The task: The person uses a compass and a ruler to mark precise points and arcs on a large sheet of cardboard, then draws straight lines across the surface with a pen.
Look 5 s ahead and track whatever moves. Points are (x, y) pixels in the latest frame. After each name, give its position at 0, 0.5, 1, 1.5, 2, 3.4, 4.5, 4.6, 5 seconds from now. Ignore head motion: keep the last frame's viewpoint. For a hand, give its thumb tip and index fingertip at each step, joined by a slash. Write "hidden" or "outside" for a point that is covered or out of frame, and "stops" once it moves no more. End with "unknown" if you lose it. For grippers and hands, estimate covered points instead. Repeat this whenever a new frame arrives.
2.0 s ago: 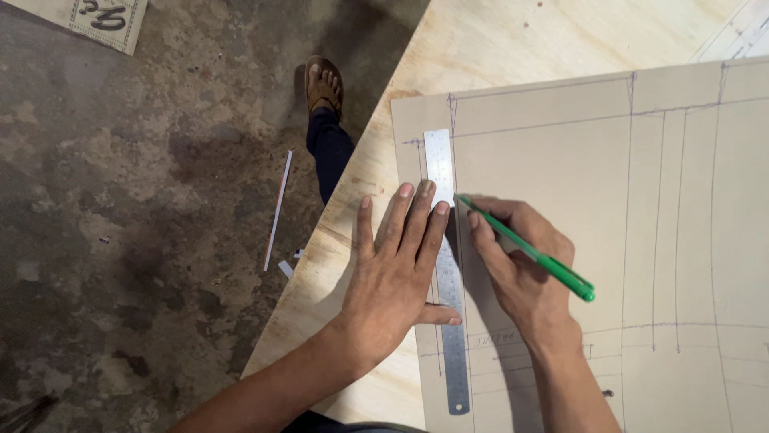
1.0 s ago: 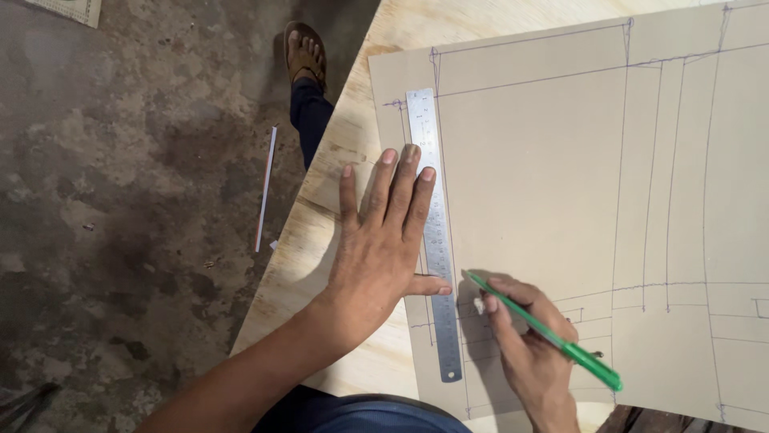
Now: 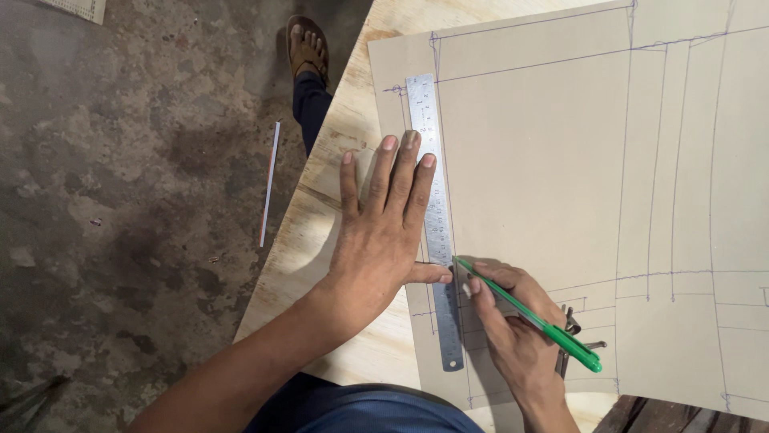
green pen: (530, 315) (529, 360) (633, 317) (624, 325) (568, 337) (547, 344) (527, 322) (528, 324) (603, 156)
steel ruler: (436, 224) (443, 228) (642, 221) (692, 206) (481, 199) (480, 182) stops
large cardboard sheet with drawn lines: (662, 212) (667, 216) (675, 190) (478, 218) (450, 202) stops
metal drawing compass: (567, 339) (567, 339) (609, 380) (609, 402) (627, 352) stops
left hand: (448, 287)/(423, 157) (450, 277)/(431, 165) (472, 285)/(459, 185) (363, 286)/(349, 186) (481, 259)/(470, 126) (477, 261)/(475, 117) (482, 261)/(474, 119) stops
right hand: (476, 281)/(481, 269) (482, 305)/(481, 292) (626, 287)/(648, 280) (620, 286)/(661, 258) (549, 288)/(546, 247) (494, 288)/(504, 279) (493, 285)/(503, 285) (497, 287)/(505, 286) (540, 134)/(544, 121)

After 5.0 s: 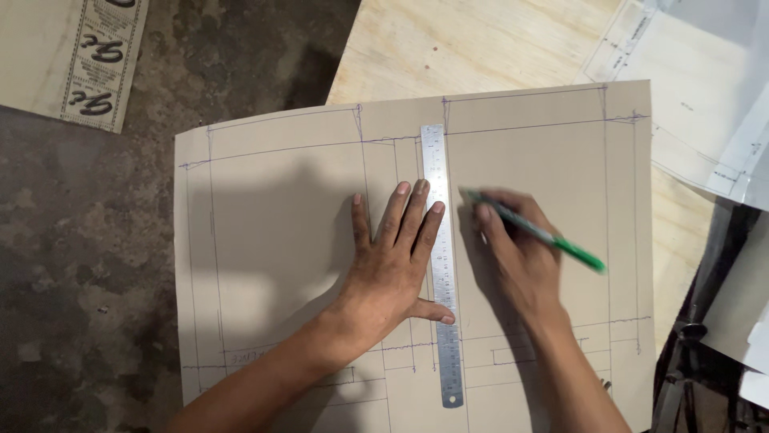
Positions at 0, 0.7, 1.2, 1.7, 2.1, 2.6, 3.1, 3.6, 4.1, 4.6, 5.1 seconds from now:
green pen: (536, 232) (519, 207) (527, 222) (549, 347) (540, 349) (460, 378) (657, 410) (664, 429) (566, 423) outside (532, 419)
steel ruler: (442, 266) (442, 266) (442, 266) (442, 266) (442, 266) (457, 253) (690, 293) (745, 291) (570, 303) (456, 306) (441, 296)
large cardboard sheet with drawn lines: (417, 277) (417, 277) (417, 277) (417, 277) (417, 277) (417, 277) (414, 234) (476, 221) (469, 241) (415, 244) (405, 240)
left hand: (454, 326)/(433, 207) (451, 320)/(433, 201) (453, 323)/(435, 203) (451, 326)/(436, 205) (453, 330)/(440, 207) (445, 243)/(439, 161) (351, 51)/(293, 40) (455, 389)/(456, 384) (443, 368)/(455, 285) (460, 350)/(441, 271) (460, 357)/(429, 254)
right hand: (484, 217)/(487, 206) (465, 191)/(471, 180) (470, 216)/(471, 202) (496, 314)/(500, 296) (479, 324)/(480, 308) (450, 355)/(464, 330) (659, 363)/(680, 357) (650, 377)/(656, 355) (553, 383)/(576, 353) (494, 391)/(506, 347) (486, 375)/(491, 358)

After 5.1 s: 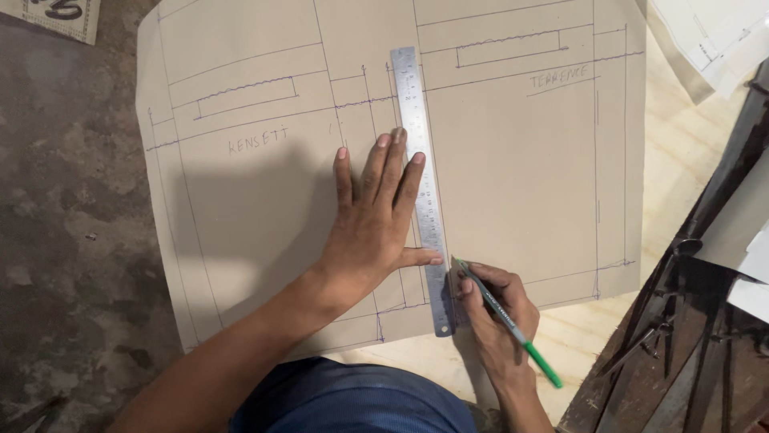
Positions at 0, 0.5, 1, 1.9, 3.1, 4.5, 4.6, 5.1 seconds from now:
green pen: (509, 324) (514, 320) (503, 322) (492, 310) (496, 126) (538, 189) (540, 232) (519, 269)
steel ruler: (424, 192) (420, 186) (414, 185) (418, 175) stops
left hand: (442, 264)/(414, 156) (440, 269)/(412, 157) (440, 259)/(407, 153) (440, 255)/(411, 150) stops
right hand: (467, 284)/(474, 270) (460, 278)/(471, 273) (453, 278)/(462, 270) (457, 281)/(466, 277) (440, 110)/(446, 99) (476, 174)/(476, 159) (479, 210)/(482, 190) (465, 252)/(467, 234)

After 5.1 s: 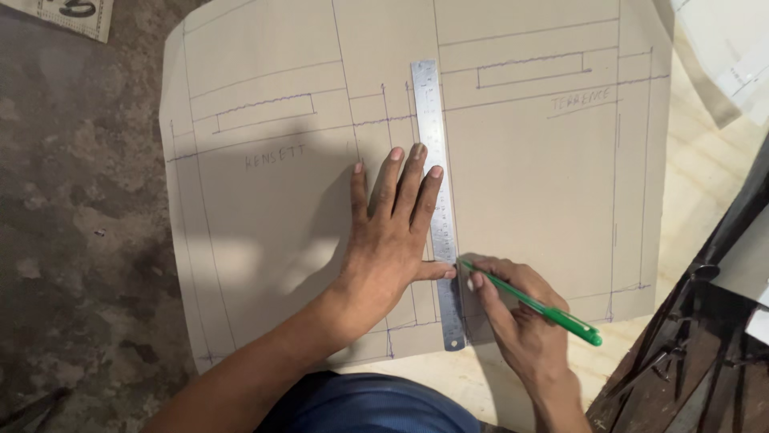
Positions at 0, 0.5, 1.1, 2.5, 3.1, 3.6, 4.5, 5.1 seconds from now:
green pen: (531, 303) (681, 285) outside (520, 350) (509, 347) (498, 338) (515, 212) (519, 195)
steel ruler: (439, 206) (420, 212) (429, 238) (429, 218) stops
large cardboard sheet with drawn lines: (407, 162) (423, 156) (543, 135) (628, 135) stops
left hand: (452, 279)/(433, 170) (437, 277)/(407, 169) (439, 282)/(402, 188) (448, 289)/(420, 187) stops
right hand: (477, 282)/(479, 264) (672, 244)/(690, 238) outside (465, 304)/(473, 298) (465, 305)/(472, 295) (467, 307)/(471, 298) (466, 201)/(468, 186) (469, 182)/(472, 172)

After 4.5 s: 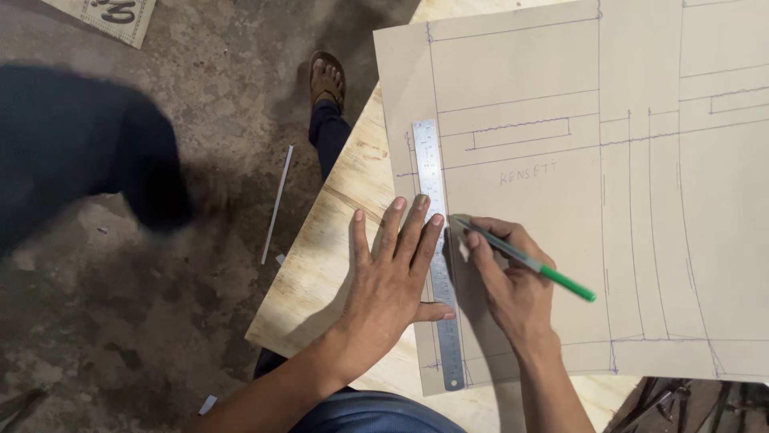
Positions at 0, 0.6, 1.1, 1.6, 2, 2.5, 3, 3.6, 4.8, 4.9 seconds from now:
green pen: (526, 260) (532, 244) (521, 270) (517, 243) (562, 320) (528, 358) (537, 402) outside (535, 362) (536, 363)
steel ruler: (439, 256) (439, 256) (439, 256) (439, 256) (439, 256) (439, 256) (446, 251) (562, 315) (439, 267) (437, 264)
large cardboard sheet with drawn lines: (643, 184) (643, 184) (643, 184) (643, 184) (643, 184) (643, 184) (657, 180) (587, 164) (516, 123) (516, 123)
left hand: (456, 323)/(433, 219) (455, 322)/(433, 218) (456, 321)/(435, 217) (455, 320)/(436, 219) (455, 323)/(436, 219) (451, 327)/(435, 223) (459, 328)/(447, 229) (457, 267)/(417, 163) (460, 329)/(452, 245) (459, 331)/(445, 245)
right hand: (477, 243)/(480, 227) (482, 225)/(486, 214) (472, 247)/(476, 235) (469, 221)/(475, 206) (504, 292)/(507, 275) (483, 329)/(484, 313) (490, 340)/(493, 326) (570, 406)/(579, 392) (480, 317)/(487, 308) (478, 317)/(487, 311)

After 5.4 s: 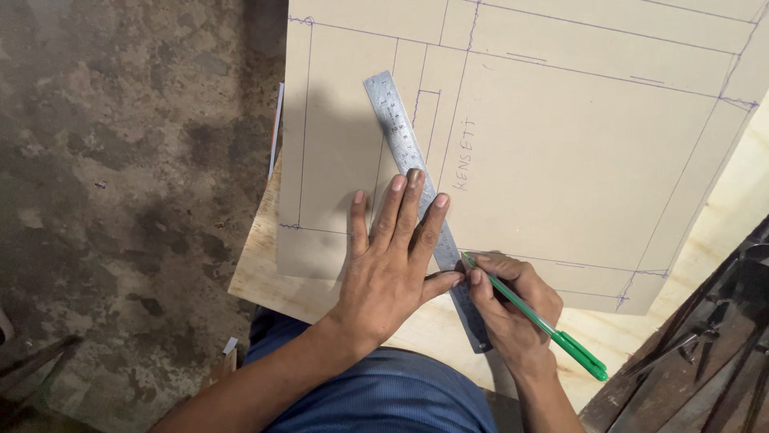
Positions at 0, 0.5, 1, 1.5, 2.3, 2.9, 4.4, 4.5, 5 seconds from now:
green pen: (536, 318) (536, 318) (533, 321) (533, 321) (530, 321) (543, 333) (575, 334) (600, 327) (543, 327)
steel ruler: (431, 214) (430, 211) (428, 210) (428, 209) (430, 210) (480, 200) (478, 184) (443, 171) (457, 198)
large cardboard sheet with drawn lines: (523, 38) (523, 38) (523, 38) (523, 38) (523, 38) (523, 46) (510, 47) (489, 36) (467, 31)
right hand: (475, 268)/(487, 265) (474, 267)/(486, 266) (472, 271)/(485, 268) (473, 272)/(485, 269) (473, 273)/(484, 268) (491, 278)/(500, 272) (521, 280)/(527, 275) (545, 280)/(552, 275) (492, 278)/(501, 273)

